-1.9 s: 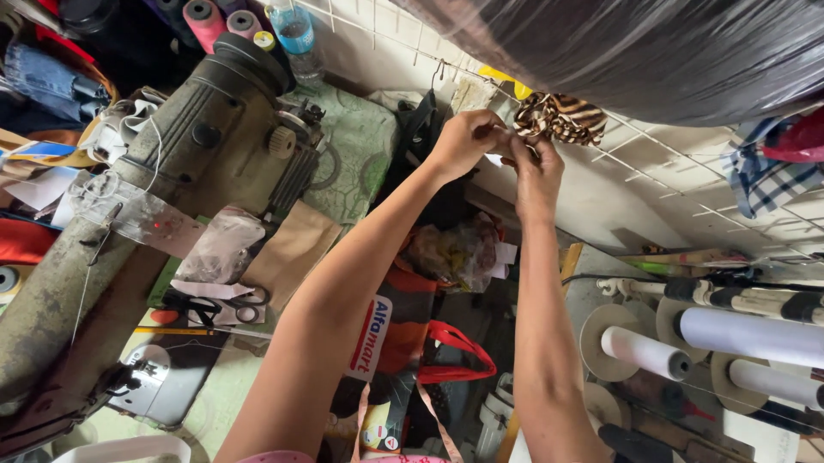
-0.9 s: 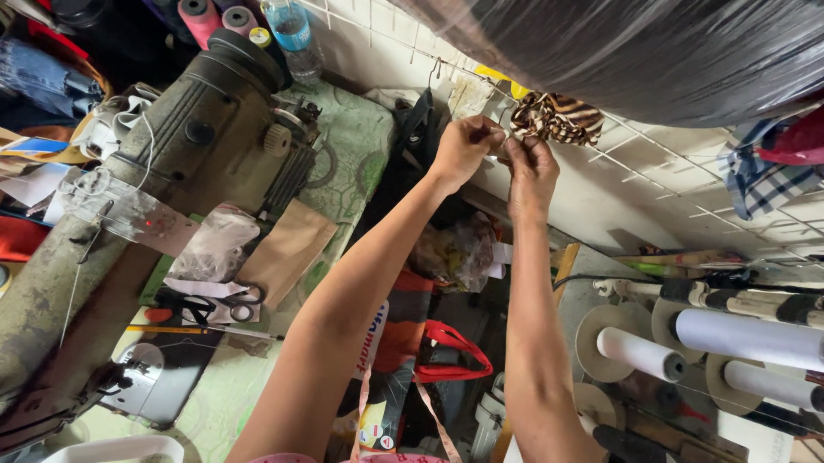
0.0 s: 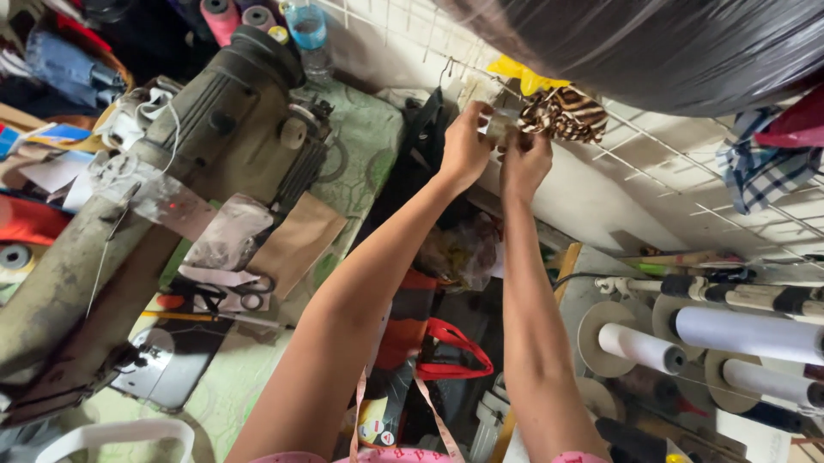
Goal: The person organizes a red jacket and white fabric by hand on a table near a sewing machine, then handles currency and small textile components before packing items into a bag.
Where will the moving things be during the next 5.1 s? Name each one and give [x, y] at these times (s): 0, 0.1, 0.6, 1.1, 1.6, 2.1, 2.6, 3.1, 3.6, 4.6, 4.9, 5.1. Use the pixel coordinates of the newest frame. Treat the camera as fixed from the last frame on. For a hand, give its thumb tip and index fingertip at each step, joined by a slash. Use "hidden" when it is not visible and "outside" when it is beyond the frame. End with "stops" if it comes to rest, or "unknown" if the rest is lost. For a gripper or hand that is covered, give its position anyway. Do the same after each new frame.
white printed tote bag: [109, 440] [109, 440] [109, 440] [109, 440] [109, 440] [109, 440] outside outside outside outside outside outside
small clear plastic pouch: [500, 131] [498, 133] [538, 194] [538, 194] [538, 194] hidden hidden hidden hidden hidden hidden hidden
left hand: [489, 138]/[487, 111] [485, 145]/[478, 110] [392, 372]/[388, 362] outside outside outside outside outside outside outside outside outside
right hand: [521, 133]/[523, 133] [517, 140]/[521, 135] [472, 290]/[481, 285] [413, 406]/[414, 392] outside outside outside outside outside/[198, 452] outside outside/[186, 462] outside

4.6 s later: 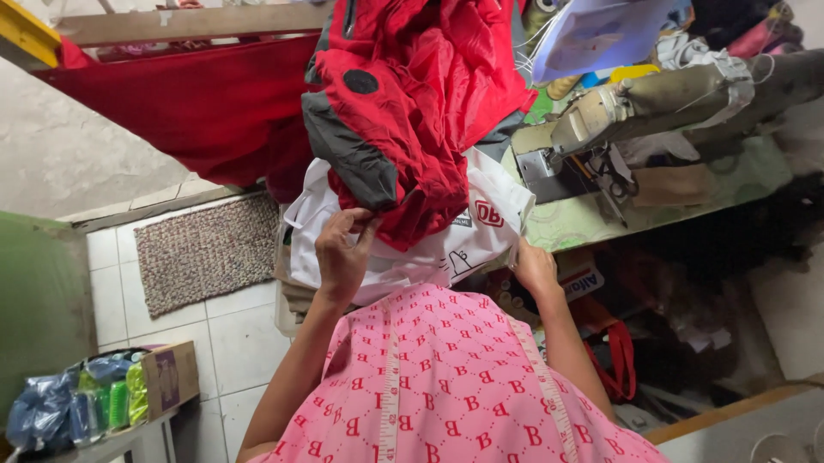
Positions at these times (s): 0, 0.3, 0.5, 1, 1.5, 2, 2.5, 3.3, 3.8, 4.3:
white printed tote bag: [418, 251] [417, 254] [491, 233] stops
folded banknote: hidden outside outside [423, 41] [453, 38] [673, 377] outside outside outside outside
left hand: [380, 221]/[373, 219] [361, 236]/[359, 234] [342, 240]/[343, 239] [329, 250]/[331, 245] [304, 262]/[305, 256] [401, 269]/[407, 267] [459, 292]/[475, 271] [458, 309]/[474, 293] [461, 307]/[475, 291] [465, 290]/[475, 281]
right hand: [513, 260]/[518, 252] [521, 257]/[519, 244] [520, 222]/[517, 212] [455, 30]/[447, 29] [465, 50]/[477, 34] [671, 393]/[668, 395] outside outside outside outside

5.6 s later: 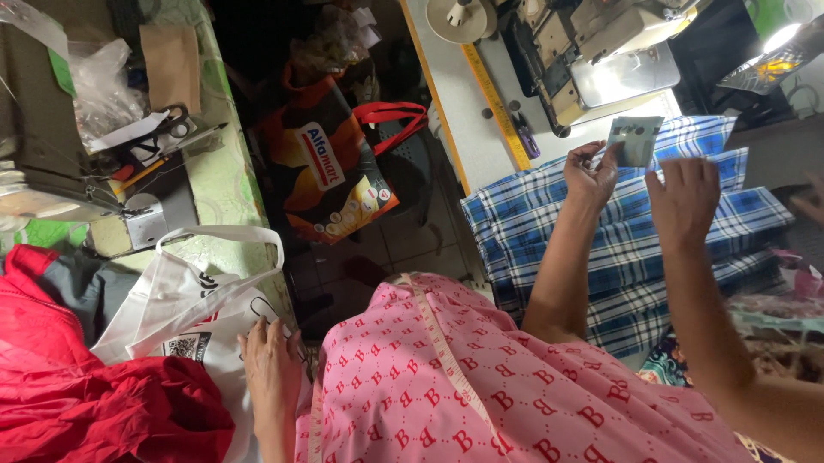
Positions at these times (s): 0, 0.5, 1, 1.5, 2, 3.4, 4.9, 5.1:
left hand: [293, 335]/[281, 322] [300, 332]/[295, 324] [310, 329]/[299, 315] [282, 405]/[283, 406] [309, 419]/[311, 428] [346, 442]/[353, 448] unknown
right hand: [638, 171]/[650, 169] [595, 172]/[577, 160] [566, 141]/[561, 137] [314, 221]/[306, 218] [260, 208]/[245, 199] [250, 203]/[247, 199] [252, 203]/[259, 197] [252, 204]/[257, 200]

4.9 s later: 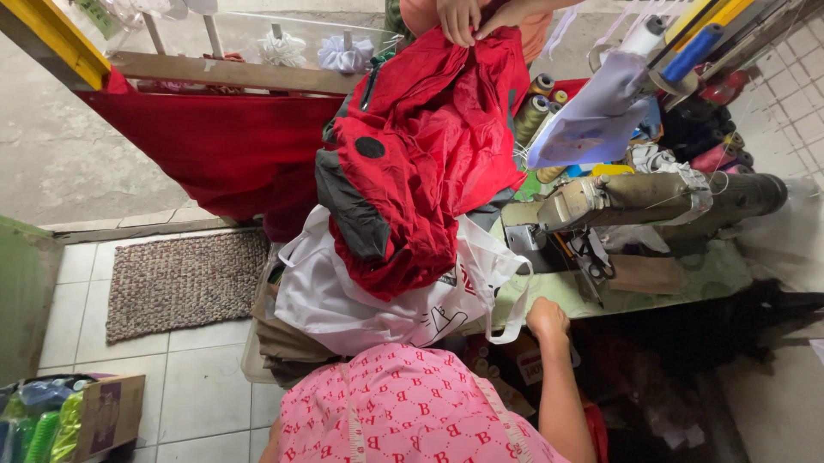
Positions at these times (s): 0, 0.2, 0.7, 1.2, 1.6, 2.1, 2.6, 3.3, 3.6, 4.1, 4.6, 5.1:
white printed tote bag: [399, 309] [399, 309] [399, 309] [399, 309] [399, 309] [428, 291] [428, 287] [429, 282] [431, 286] [437, 277] [435, 279] [432, 283]
right hand: [534, 314]/[536, 318] [534, 314]/[534, 316] [525, 310]/[534, 309] [523, 308]/[519, 310] [522, 306]/[522, 306] [515, 300]/[527, 293] [501, 308]/[512, 286] [511, 292]/[514, 281] [530, 271]/[521, 259] [497, 250]/[491, 234] [493, 253]/[490, 244] [491, 258]/[489, 247]

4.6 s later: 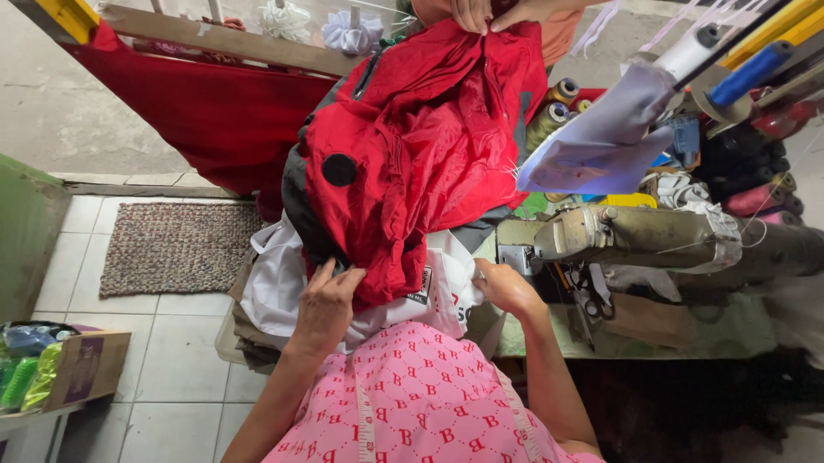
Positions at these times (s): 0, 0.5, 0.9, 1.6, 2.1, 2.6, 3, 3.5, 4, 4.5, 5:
red and gray jacket: [412, 161] [408, 163] [407, 163] [410, 159] [399, 162] [400, 164] [374, 175] [388, 184] [389, 201] [393, 195] [396, 197]
white printed tote bag: [399, 306] [396, 308] [395, 308] [401, 304] [400, 304] [381, 325] [325, 358] [239, 450] stops
left hand: [347, 286]/[365, 274] [356, 292]/[366, 278] [359, 292]/[368, 275] [358, 293]/[368, 275] [334, 284]/[348, 261] [367, 272]/[355, 260] [228, 229]/[232, 207] [262, 242]/[271, 238] [258, 230]/[250, 225] [285, 264]/[283, 249] [336, 309]/[342, 296]
right hand: [475, 282]/[475, 270] [473, 286]/[474, 272] [476, 287]/[472, 273] [483, 287]/[479, 277] [488, 284]/[484, 275] [418, 245]/[440, 219] [453, 264]/[457, 248] [419, 216]/[427, 220] [390, 267]/[395, 248] [438, 296]/[460, 250] [421, 310]/[429, 277]

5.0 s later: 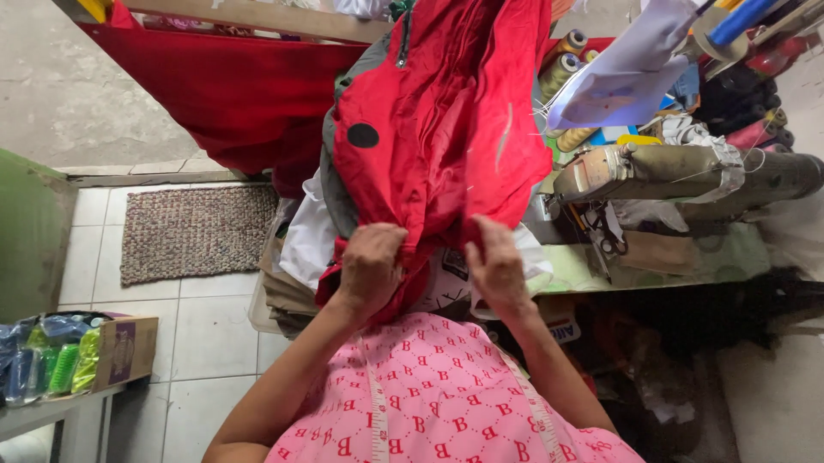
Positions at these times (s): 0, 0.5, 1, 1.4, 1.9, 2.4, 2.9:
left hand: [398, 245]/[405, 232] [393, 274]/[403, 260] [400, 281]/[401, 276] [402, 287]/[400, 281] [402, 288]/[402, 285] [406, 282]/[405, 282] [411, 283]/[409, 282]
right hand: [470, 244]/[477, 212] [463, 278]/[468, 237] [468, 280]/[467, 246] [465, 279]/[465, 244] [466, 278]/[467, 252] [465, 272]/[468, 252] [466, 268]/[466, 251]

